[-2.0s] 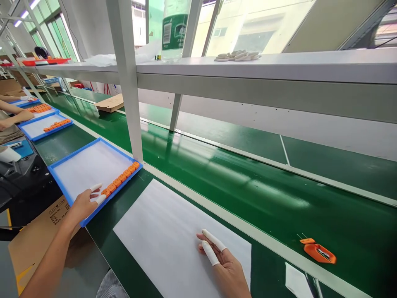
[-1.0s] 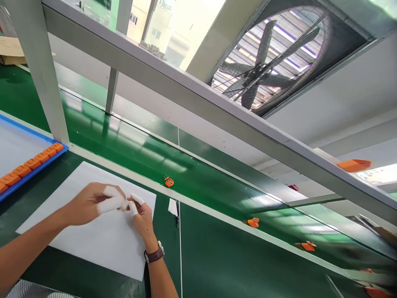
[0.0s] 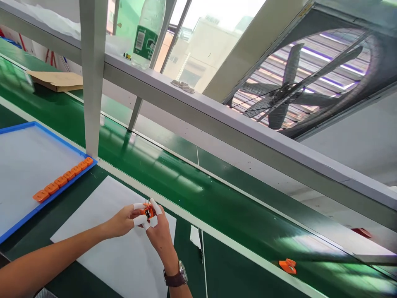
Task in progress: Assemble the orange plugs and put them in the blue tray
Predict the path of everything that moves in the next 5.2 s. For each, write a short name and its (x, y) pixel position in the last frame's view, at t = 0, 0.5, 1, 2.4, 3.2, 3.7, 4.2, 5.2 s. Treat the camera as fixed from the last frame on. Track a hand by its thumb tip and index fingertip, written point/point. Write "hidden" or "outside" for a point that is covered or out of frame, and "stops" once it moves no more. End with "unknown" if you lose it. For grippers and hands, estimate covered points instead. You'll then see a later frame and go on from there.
orange plug: (148, 210) (153, 217) (150, 213) (156, 215) (152, 216) (140, 212) (24, 202) (51, 198)
left hand: (146, 216)/(151, 207) (144, 226)/(151, 227) (143, 220)/(144, 219) (142, 226)/(146, 219) (142, 223)/(148, 214) (137, 220)/(140, 207) (31, 206)/(25, 195) unknown
right hand: (143, 218)/(152, 198) (149, 228)/(149, 220) (144, 232)/(146, 220) (147, 226)/(147, 214) (153, 219)/(148, 213) (151, 221)/(147, 215) (144, 227)/(143, 218) (146, 226)/(144, 216)

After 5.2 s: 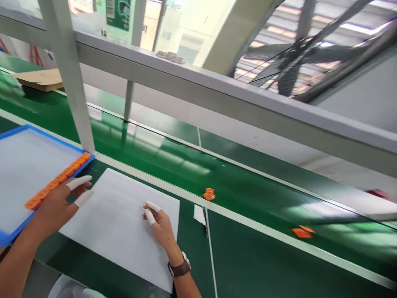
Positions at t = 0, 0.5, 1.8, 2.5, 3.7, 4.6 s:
orange plug: (209, 195) (209, 195) (146, 197) (147, 199) (150, 203) (152, 202)
right hand: (149, 210)/(147, 202) (202, 195)/(210, 190) (152, 213)/(150, 207) (149, 216)/(146, 206) (148, 210)/(149, 200) (154, 205)/(152, 196)

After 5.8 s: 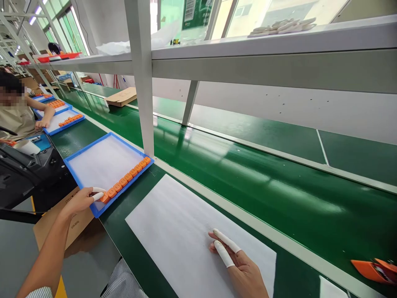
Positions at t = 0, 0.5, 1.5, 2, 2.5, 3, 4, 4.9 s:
orange plug: (375, 272) (375, 272) (287, 223) (232, 242) (232, 242) (225, 235) (221, 232) (223, 235)
left hand: (106, 194)/(108, 193) (121, 185)/(123, 178) (226, 249)/(230, 247) (220, 245)/(229, 232) (217, 243)/(229, 243) (214, 235)/(218, 228) (214, 236)/(220, 230) (215, 238)/(224, 233)
right hand: (216, 243)/(214, 231) (215, 243)/(211, 229) (274, 226)/(296, 216) (231, 248)/(233, 231) (230, 250)/(233, 236) (226, 252)/(227, 237) (221, 251)/(221, 235) (223, 249)/(220, 235)

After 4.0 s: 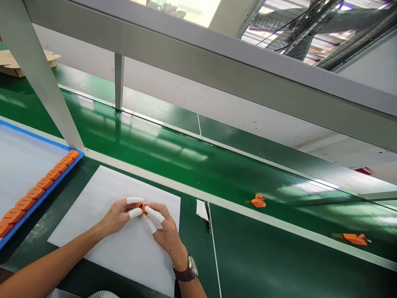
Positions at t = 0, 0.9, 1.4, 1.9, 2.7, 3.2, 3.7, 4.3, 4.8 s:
orange plug: (141, 209) (145, 209) (145, 210) (146, 209) (128, 200) outside outside outside outside
orange plug: (259, 201) (259, 201) (259, 201) (259, 201) (259, 201) (259, 201) (259, 201) (259, 201) (178, 180)
left hand: (143, 210)/(147, 201) (143, 211)/(150, 203) (142, 214)/(149, 204) (142, 210)/(147, 203) (126, 202)/(129, 191) outside outside unknown
right hand: (149, 218)/(146, 207) (150, 216)/(146, 207) (148, 213)/(146, 201) (152, 213)/(149, 199) (151, 212)/(150, 202) (149, 213)/(148, 204) (149, 213)/(149, 204) (168, 202)/(168, 191) (178, 176)/(187, 169)

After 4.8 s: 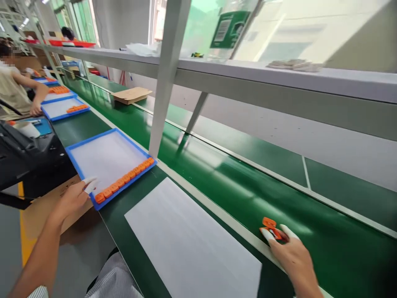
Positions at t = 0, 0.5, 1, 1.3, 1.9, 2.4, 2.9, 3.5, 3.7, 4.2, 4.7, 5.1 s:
orange plug: (274, 229) (243, 229) (272, 274) (267, 251) (247, 235) (236, 233) (233, 230) (231, 235) (232, 234) (226, 235) (215, 236) (214, 233)
orange plug: hidden hidden hidden hidden hidden hidden hidden hidden hidden hidden (327, 260) (239, 246)
left hand: (95, 183)/(97, 178) (102, 179)/(102, 175) (217, 246)/(224, 247) (211, 241)/(220, 229) (209, 238)/(212, 235) (208, 236)/(209, 233) (209, 236)/(215, 233) (205, 239)/(216, 234) (204, 240)/(217, 234) (203, 238)/(210, 233) (205, 238)/(209, 232) (207, 234)/(211, 231)
right hand: (262, 225)/(278, 223) (237, 234)/(246, 217) (219, 262)/(219, 232) (219, 251)/(218, 237) (216, 251)/(216, 240) (216, 252)/(217, 239) (215, 250)/(215, 236) (212, 245)/(213, 229) (212, 243)/(211, 229) (212, 244)/(214, 229) (314, 257)/(333, 248) (235, 255)/(239, 229)

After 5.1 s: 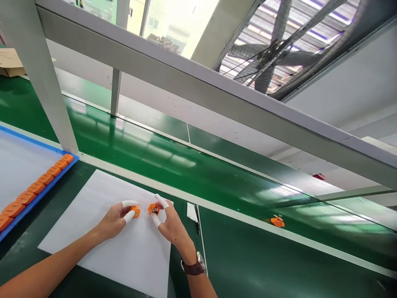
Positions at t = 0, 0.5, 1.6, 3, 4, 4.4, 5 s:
orange plug: (135, 212) (133, 225) (123, 220) hidden (62, 156) stops
orange plug: (154, 209) (153, 210) (153, 210) (154, 209) (138, 212) (136, 213) (134, 213)
left hand: (136, 211)/(140, 205) (132, 225)/(138, 216) (123, 224)/(129, 208) unknown
right hand: (157, 213)/(157, 193) (139, 232)/(139, 214) (134, 226)/(134, 213) (149, 225)/(153, 209) (145, 215)/(144, 208) (142, 219)/(141, 211) (141, 219)/(138, 209)

